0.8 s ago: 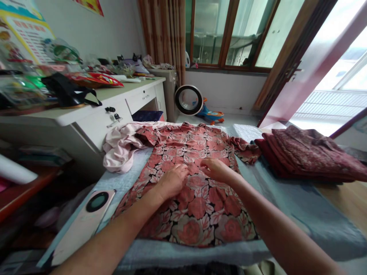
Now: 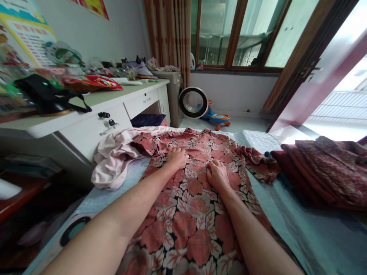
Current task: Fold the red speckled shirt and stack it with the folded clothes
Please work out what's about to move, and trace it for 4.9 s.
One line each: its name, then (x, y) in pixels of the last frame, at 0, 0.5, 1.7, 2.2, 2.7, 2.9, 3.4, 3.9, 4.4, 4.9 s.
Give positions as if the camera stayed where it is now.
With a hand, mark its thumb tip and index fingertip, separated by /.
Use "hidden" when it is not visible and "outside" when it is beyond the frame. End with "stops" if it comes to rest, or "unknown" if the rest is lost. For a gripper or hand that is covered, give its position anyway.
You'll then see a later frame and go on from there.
red floral shirt: (193, 187) (195, 185) (196, 179) (196, 176) (197, 172) (195, 175) stops
left hand: (187, 155)/(184, 153) (194, 152)/(192, 151) (188, 133)/(184, 132) (185, 131)/(183, 130) unknown

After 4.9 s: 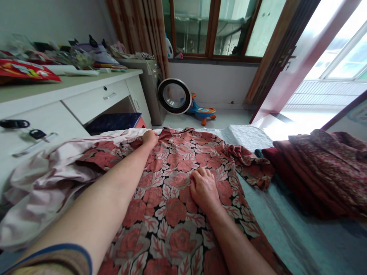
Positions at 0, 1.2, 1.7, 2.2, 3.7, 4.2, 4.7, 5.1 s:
left hand: (158, 136)/(157, 136) (158, 136)/(158, 130) (161, 139)/(161, 137) (148, 143)/(150, 143) (148, 137)/(143, 137) unknown

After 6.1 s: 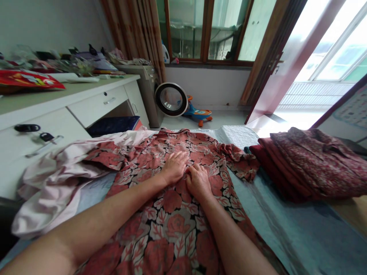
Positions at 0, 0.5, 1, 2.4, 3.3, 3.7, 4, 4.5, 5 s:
red floral shirt: (174, 188) (170, 197) (171, 201) (168, 217) (169, 227) (167, 227) (166, 227) (170, 227) (174, 223)
left hand: (186, 164)/(189, 159) (188, 193)/(187, 176) unknown
right hand: (189, 175)/(186, 174) (194, 171)/(192, 170) (213, 161)/(213, 159) (247, 248)/(238, 238) outside/(269, 267) outside outside outside (251, 202)/(249, 187)

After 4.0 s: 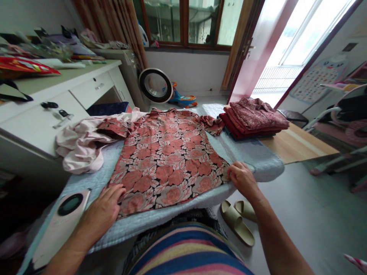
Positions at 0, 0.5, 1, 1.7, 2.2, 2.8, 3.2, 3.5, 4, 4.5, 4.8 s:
left hand: (115, 204)/(126, 191) (116, 201)/(126, 192) (134, 188)/(141, 184) (174, 167)/(181, 160) (202, 151)/(203, 145) (196, 138)/(197, 130) (177, 131)/(178, 122) (163, 145)/(165, 139) (167, 142)/(163, 134) (161, 124)/(162, 123) (155, 120)/(155, 119)
right hand: (234, 173)/(227, 174) (230, 178)/(223, 178) (216, 142)/(216, 136) (203, 144)/(199, 135) (216, 156)/(215, 154) (220, 161)/(217, 160) (209, 161)/(204, 161) (202, 166)/(197, 164) (203, 167)/(198, 165) (198, 164)/(194, 162) (194, 167)/(189, 167)

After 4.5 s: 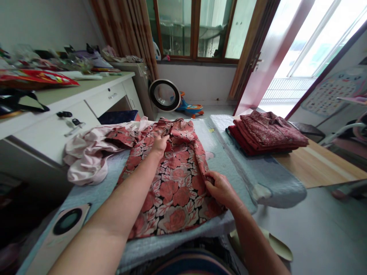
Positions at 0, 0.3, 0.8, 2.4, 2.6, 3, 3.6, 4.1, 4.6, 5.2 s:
red floral shirt: (167, 170) (165, 170) (167, 171) (170, 169) (170, 170) (170, 170) (170, 164) stops
left hand: (169, 136)/(169, 134) (162, 132)/(163, 130) (177, 136)/(179, 132) (199, 148)/(195, 138) (198, 148)/(193, 139) (199, 148)/(193, 142) (198, 149)/(194, 142) (199, 150)/(195, 142) (199, 149)/(195, 142) (202, 150)/(198, 143)
right hand: (207, 182)/(202, 180) (202, 186)/(197, 185) (214, 179)/(210, 177) (216, 122)/(219, 116) (208, 130)/(209, 127) (207, 136)/(205, 136) (198, 124)/(199, 124) (201, 122)/(199, 122) (187, 126)/(187, 126) (210, 127)/(214, 121)

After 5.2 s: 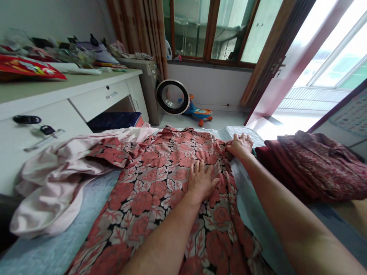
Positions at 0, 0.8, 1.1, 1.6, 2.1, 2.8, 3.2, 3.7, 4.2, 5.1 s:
red floral shirt: (173, 191) (171, 198) (170, 198) (168, 199) (167, 200) (171, 208) (173, 208) (174, 209) (174, 208) (166, 212)
left hand: (218, 179)/(212, 167) (205, 165)/(196, 144) (202, 163)/(205, 158) (189, 155)/(186, 150) (182, 154)/(170, 146) (194, 164)/(193, 160) (213, 160)/(217, 156) (213, 151)/(218, 151) (213, 152)/(218, 153) (196, 158)/(201, 159)
right hand: (229, 145)/(234, 137) (207, 162)/(201, 149) (226, 171)/(231, 165) (228, 176)/(228, 170) (234, 199)/(242, 207) (245, 214)/(240, 214) (238, 223)/(245, 221) (258, 245)/(258, 243) (271, 254)/(271, 254) outside/(222, 273)

